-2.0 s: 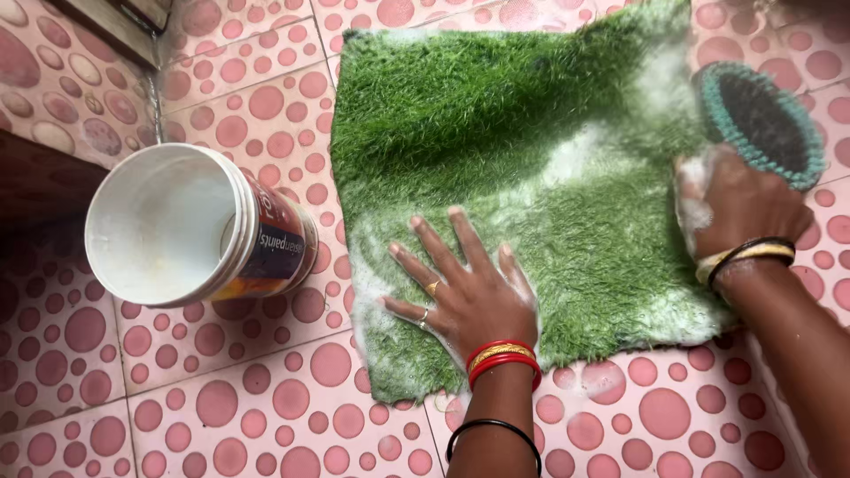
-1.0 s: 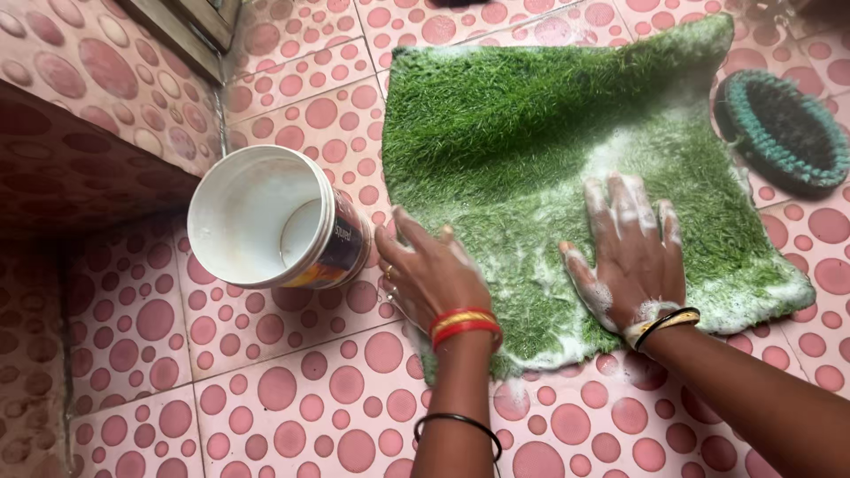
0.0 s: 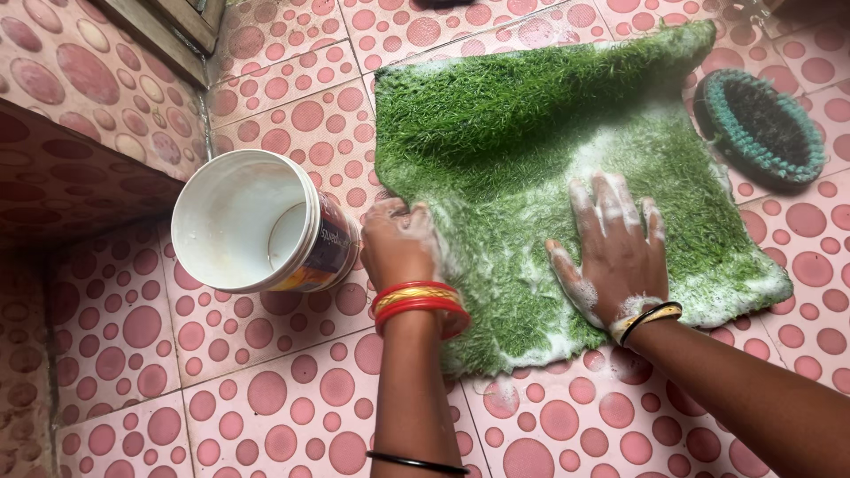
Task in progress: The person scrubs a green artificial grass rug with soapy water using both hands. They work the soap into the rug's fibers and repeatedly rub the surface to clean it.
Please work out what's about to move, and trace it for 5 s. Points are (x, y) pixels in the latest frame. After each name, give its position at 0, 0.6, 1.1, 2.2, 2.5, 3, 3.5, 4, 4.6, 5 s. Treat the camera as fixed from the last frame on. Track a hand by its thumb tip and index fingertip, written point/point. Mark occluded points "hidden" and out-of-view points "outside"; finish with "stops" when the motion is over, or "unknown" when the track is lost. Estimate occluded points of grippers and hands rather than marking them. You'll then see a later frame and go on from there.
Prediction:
green artificial grass rug: (564, 199) (586, 196) (581, 189) (579, 186) (577, 192) (580, 184) (583, 201) (581, 198) (582, 194) (579, 189)
left hand: (421, 203)/(408, 202) (579, 240)/(566, 237) (588, 236)/(581, 249) (555, 224)/(559, 219) (530, 234)/(538, 205) (552, 197)/(554, 191) (597, 254)/(597, 251) (587, 275)/(592, 244) (583, 233)/(580, 221) (541, 199)/(542, 185)
right hand: (552, 245)/(578, 180) (578, 235)/(592, 184) (620, 240)/(637, 186) (616, 248)/(631, 194) (619, 243)/(635, 192) (620, 246)/(636, 190) (626, 247)/(633, 194) (614, 245)/(632, 192) stops

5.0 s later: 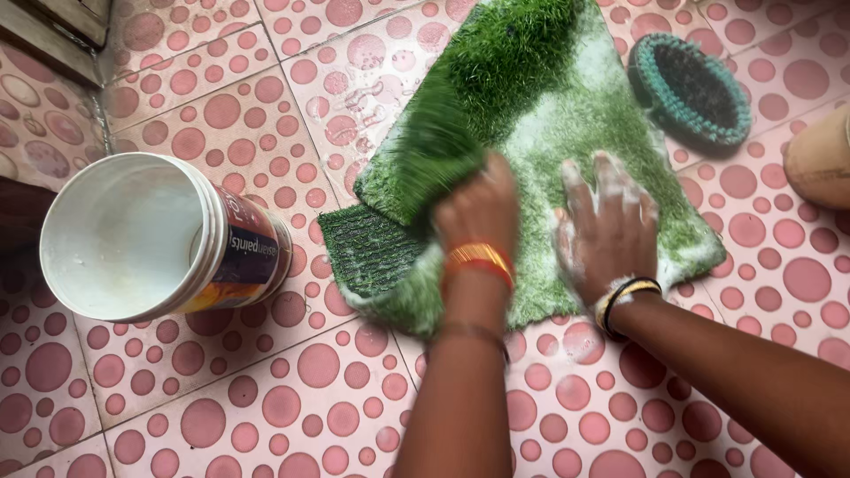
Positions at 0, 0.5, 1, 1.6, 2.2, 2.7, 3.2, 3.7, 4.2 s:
left hand: (485, 179)/(484, 165) (541, 260)/(541, 270) (500, 194)/(495, 179) (480, 171)/(478, 166) (484, 160)/(480, 164) (519, 242)/(517, 214) (537, 271)/(539, 254) (496, 179)/(483, 167) (486, 195)/(484, 163)

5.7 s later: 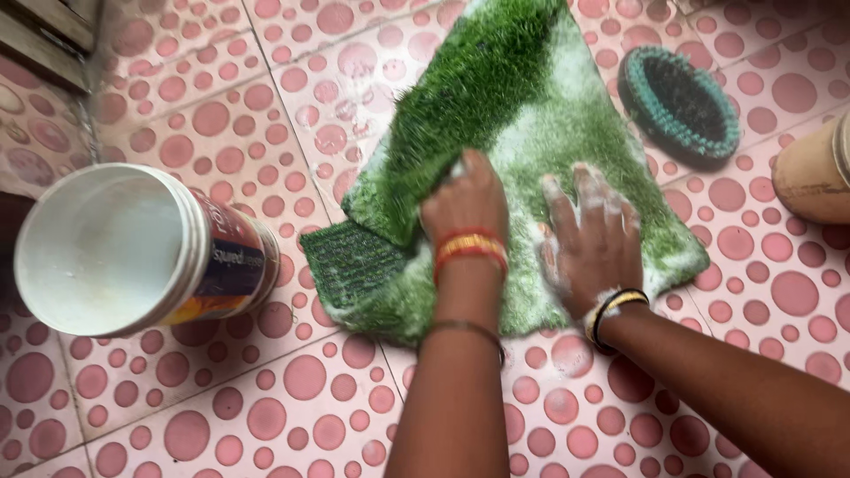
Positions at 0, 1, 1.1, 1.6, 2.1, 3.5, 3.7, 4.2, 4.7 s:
green artificial grass rug: (505, 173) (509, 185) (511, 180) (505, 190) (511, 185) (509, 178) (511, 179) stops
left hand: (479, 173)/(472, 167) (507, 309)/(507, 302) (458, 283)/(466, 259) (524, 317)/(523, 325) (412, 261)/(398, 250) (504, 233)/(505, 227) (530, 254)/(530, 251) (486, 213)/(485, 200) (438, 209)/(439, 208)

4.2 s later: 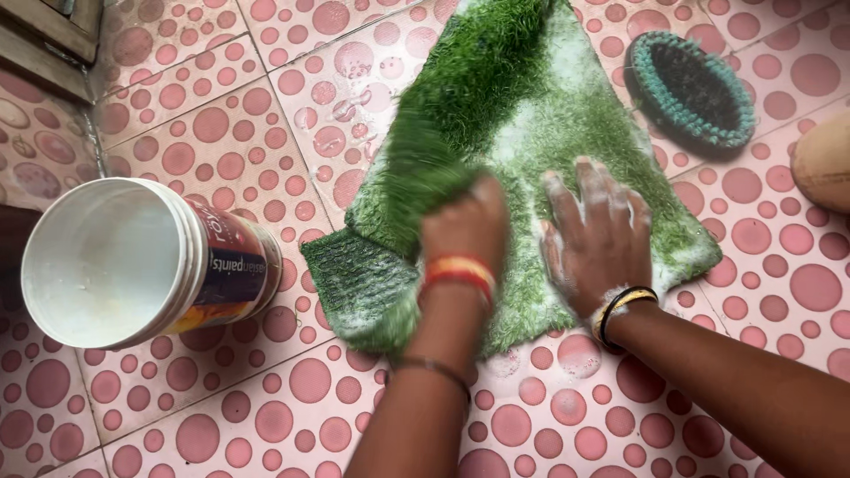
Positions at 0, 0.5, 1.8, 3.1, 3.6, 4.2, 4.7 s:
left hand: (481, 209)/(479, 196) (431, 207)/(432, 207) (376, 257)/(369, 232) (398, 258)/(390, 252) (408, 247)/(399, 251) (401, 275)/(392, 271) (514, 251)/(515, 259)

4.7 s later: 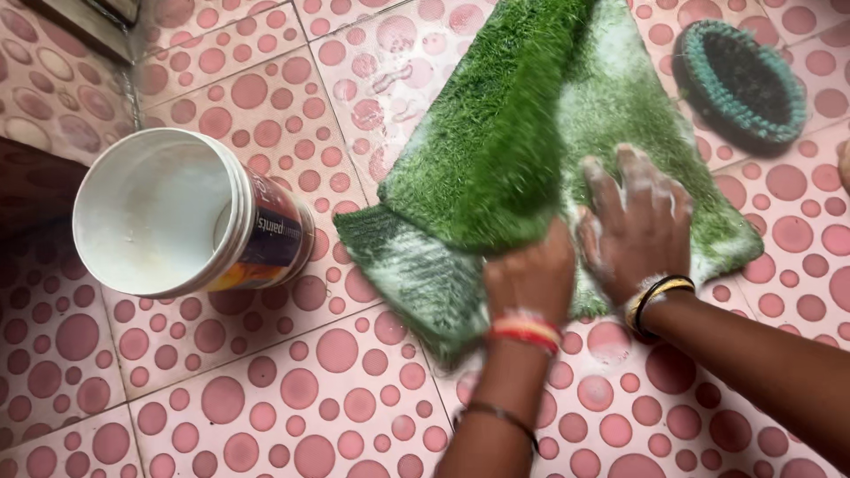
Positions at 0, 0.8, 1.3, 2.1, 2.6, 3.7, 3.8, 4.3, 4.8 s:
left hand: (550, 239)/(550, 246) (520, 179)/(513, 179) (562, 300)/(562, 290) (527, 183)/(525, 176) (538, 289)/(534, 269) (474, 227)/(470, 207) (525, 272)/(527, 246) (517, 195)/(519, 196) (508, 190)/(507, 187)

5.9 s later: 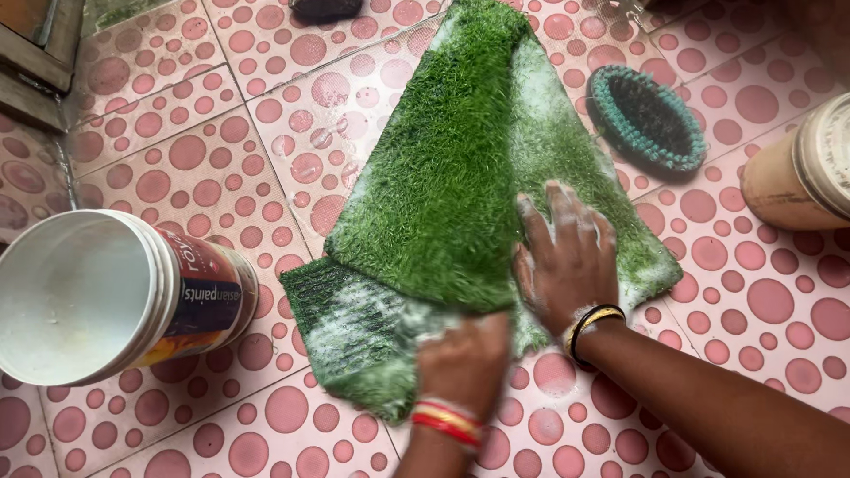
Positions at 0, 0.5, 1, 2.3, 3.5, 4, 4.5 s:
green artificial grass rug: (475, 212) (477, 211) (478, 209) (485, 208) (500, 258) (490, 250) (499, 239)
left hand: (485, 328)/(484, 323) (476, 304)/(475, 297) (391, 251)/(379, 257) (429, 252)/(420, 261) (493, 271)/(466, 254) (516, 306)/(472, 254) (525, 344)/(473, 245)
right hand: (517, 250)/(529, 198) (521, 250)/(530, 197) (524, 251)/(529, 198) (526, 249)/(532, 196) (547, 243)/(539, 207) (566, 233)/(560, 204) (578, 226)/(600, 174)

